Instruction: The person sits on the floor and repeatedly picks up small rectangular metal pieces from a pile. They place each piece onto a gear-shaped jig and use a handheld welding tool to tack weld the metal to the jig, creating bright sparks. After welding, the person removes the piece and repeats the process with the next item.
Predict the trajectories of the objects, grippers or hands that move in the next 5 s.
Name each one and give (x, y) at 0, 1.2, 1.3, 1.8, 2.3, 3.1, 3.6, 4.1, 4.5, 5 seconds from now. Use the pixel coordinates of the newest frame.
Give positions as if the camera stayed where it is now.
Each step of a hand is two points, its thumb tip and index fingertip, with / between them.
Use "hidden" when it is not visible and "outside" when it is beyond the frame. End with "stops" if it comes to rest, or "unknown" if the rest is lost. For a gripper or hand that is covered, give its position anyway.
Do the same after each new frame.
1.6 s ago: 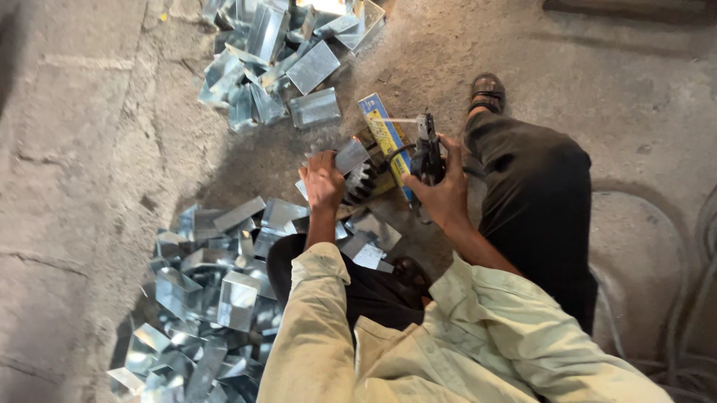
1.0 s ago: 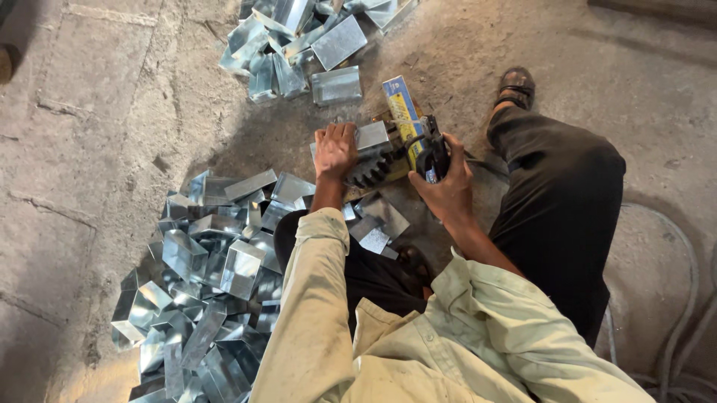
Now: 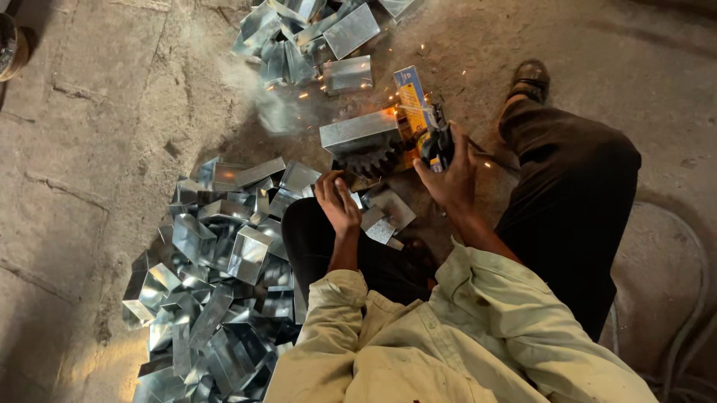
black welding electrode holder: (438, 139) (447, 131) (448, 130) (443, 138) (445, 147) (447, 139) (461, 132) (456, 131) (441, 142) (432, 151)
left hand: (338, 179)/(340, 171) (339, 180)/(336, 172) (340, 180)/(337, 172) (326, 145)/(323, 134) (334, 151)/(331, 142) (345, 164)/(342, 154) (334, 152)/(318, 140) (374, 133)/(355, 116) (351, 127)/(339, 125) (343, 150)/(344, 151)
right hand: (418, 161)/(451, 124) (424, 158)/(446, 122) (423, 153)/(453, 118) (420, 160)/(454, 124) (419, 165)/(454, 129) (425, 160)/(452, 124) (435, 152)/(471, 122) (429, 154)/(466, 119) (416, 163)/(451, 124) (414, 171)/(443, 130)

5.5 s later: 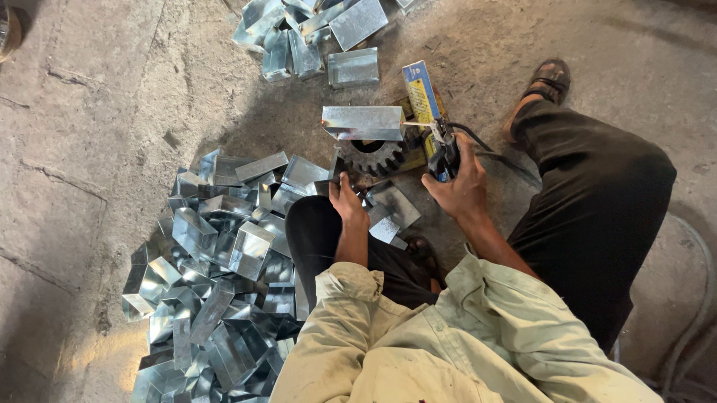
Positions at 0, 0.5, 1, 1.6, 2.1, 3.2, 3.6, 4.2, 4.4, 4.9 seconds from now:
black welding electrode holder: (444, 152) (448, 151) (449, 150) (451, 147) (448, 148) (470, 135) (472, 133) (471, 131) (452, 134) (444, 140)
left hand: (342, 173)/(341, 170) (342, 174)/(339, 172) (343, 176)/(347, 175) (338, 178)/(340, 172) (339, 176)/(345, 172) (355, 127)/(360, 128) unknown
right hand: (425, 176)/(453, 136) (426, 175)/(456, 134) (428, 173)/(452, 134) (430, 169)/(458, 132) (429, 173)/(454, 135) (443, 154)/(481, 122) (445, 152)/(480, 119) (448, 159)/(474, 126) (439, 162)/(460, 130) (428, 165)/(452, 133)

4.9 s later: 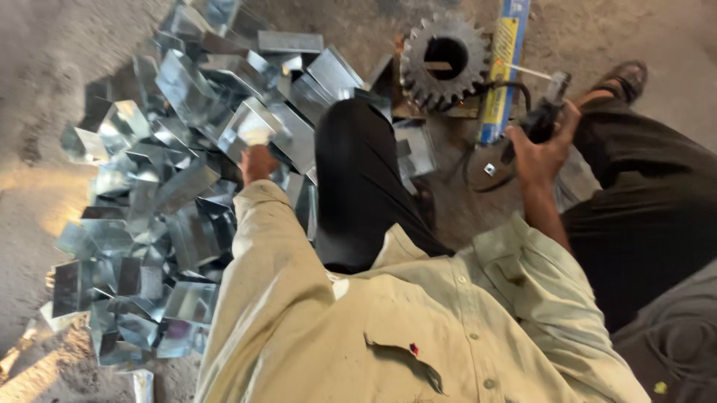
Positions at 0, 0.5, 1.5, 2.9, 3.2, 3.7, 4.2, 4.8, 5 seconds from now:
black welding electrode holder: (544, 110) (543, 110) (556, 117) (562, 125) (555, 124) (585, 120) (584, 119) (554, 120) (553, 120)
folded silver sheet-metal box: (250, 130) (241, 42) (476, 66) (487, 67) (487, 67) (487, 67) (442, 24) (454, 45) (465, 42)
left hand: (278, 165)/(269, 157) (258, 71)/(234, 51) (463, 98)/(470, 64) (448, 199)/(448, 179) (447, 198)/(450, 179) (456, 85)/(447, 67) (454, 31)/(434, 14) (447, 43)/(441, 40) (459, 42)/(453, 42)
right hand: (510, 129)/(557, 105) (509, 127)/(561, 102) (516, 130)/(583, 103) (522, 137)/(577, 109) (521, 135)/(577, 112) (543, 128)/(594, 115) (541, 128)/(603, 108) (520, 131)/(581, 104) (518, 132)/(579, 103)

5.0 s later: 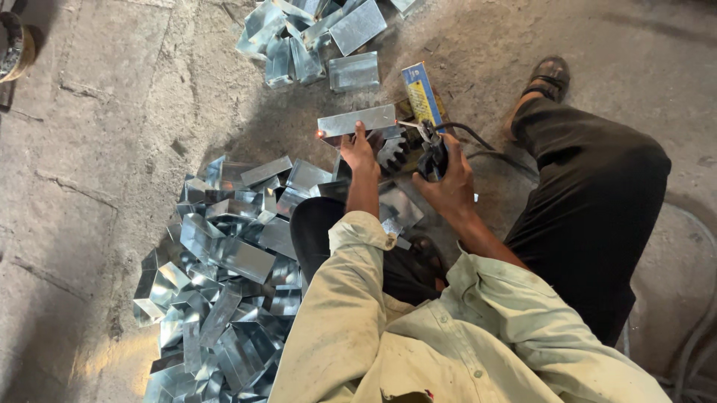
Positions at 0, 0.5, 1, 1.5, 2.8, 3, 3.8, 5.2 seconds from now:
black welding electrode holder: (434, 152) (433, 152) (434, 149) (436, 149) (450, 150) (455, 139) (454, 139) (446, 144)
folded silver sheet-metal box: (356, 123) (360, 128) (360, 128) (360, 128) (360, 128) (360, 128) (355, 113) (371, 132)
left hand: (359, 123)/(358, 123) (353, 159)/(357, 158) (356, 178)/(361, 179) (352, 179)/(362, 183) (355, 179)/(363, 179) (352, 173)/(360, 172) (357, 109)/(360, 105) (348, 166)/(349, 160)
right hand: (415, 173)/(443, 133) (415, 172)/(442, 131) (413, 168)/(442, 129) (415, 169)/(443, 129) (426, 164)/(450, 130) (430, 158)/(455, 127) (428, 157)/(464, 120) (425, 165)/(455, 128)

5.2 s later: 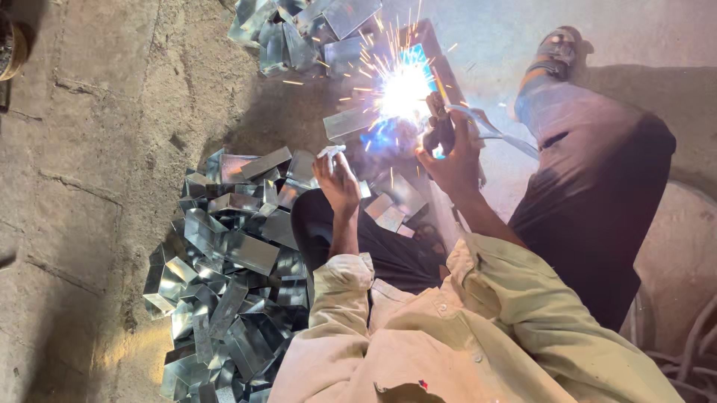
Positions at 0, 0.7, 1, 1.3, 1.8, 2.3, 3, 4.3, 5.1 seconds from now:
black welding electrode holder: (439, 127) (456, 115) (457, 116) (455, 115) (433, 124) (432, 128) (433, 129) (456, 112) (440, 113)
folded silver sheet-metal box: (358, 119) (358, 119) (371, 116) (346, 88) (355, 109) (355, 112) (355, 112) hidden hidden
left hand: (340, 155)/(342, 149) (324, 142)/(300, 130) (383, 131)/(353, 90) (360, 104)/(343, 99) (356, 111)/(354, 112) (341, 160)/(347, 160) (344, 161)/(349, 159) (336, 44)/(336, 52) (302, 264)/(287, 267)
right hand: (419, 150)/(447, 110) (429, 137)/(462, 106) (427, 138)/(465, 100) (424, 138)/(463, 98) (416, 148)/(442, 103) (414, 150)/(440, 105) (413, 151)/(439, 110) (431, 135)/(466, 96) (421, 139)/(444, 101)

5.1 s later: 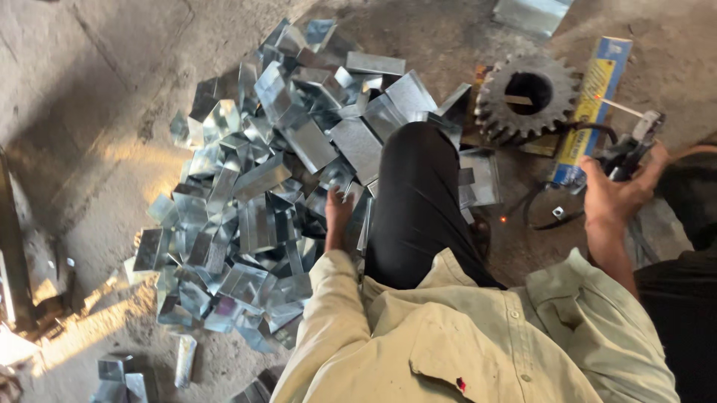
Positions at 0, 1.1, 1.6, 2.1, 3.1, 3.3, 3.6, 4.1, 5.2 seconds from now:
black welding electrode holder: (631, 151) (637, 151) (636, 156) (653, 169) (634, 155) (626, 154) (625, 154) (631, 152) (647, 152)
folded silver sheet-metal box: hidden (398, 166) (389, 175) (414, 137) (536, 102) (538, 104) (552, 100) stops
left hand: (354, 190)/(336, 182) (394, 191)/(377, 153) (409, 172)/(403, 144) (410, 153)/(410, 150) (511, 77)/(514, 70) (491, 84)/(491, 74) (486, 123)/(484, 115) (477, 118)/(475, 114) (508, 96)/(498, 71)
right hand: (587, 162)/(644, 141) (591, 164)/(648, 142) (595, 164)/(652, 143) (614, 166)/(681, 153) (587, 161)/(656, 146) (581, 161)/(652, 142) (580, 162)/(651, 143) (584, 162)/(656, 143) (597, 158)/(667, 147)

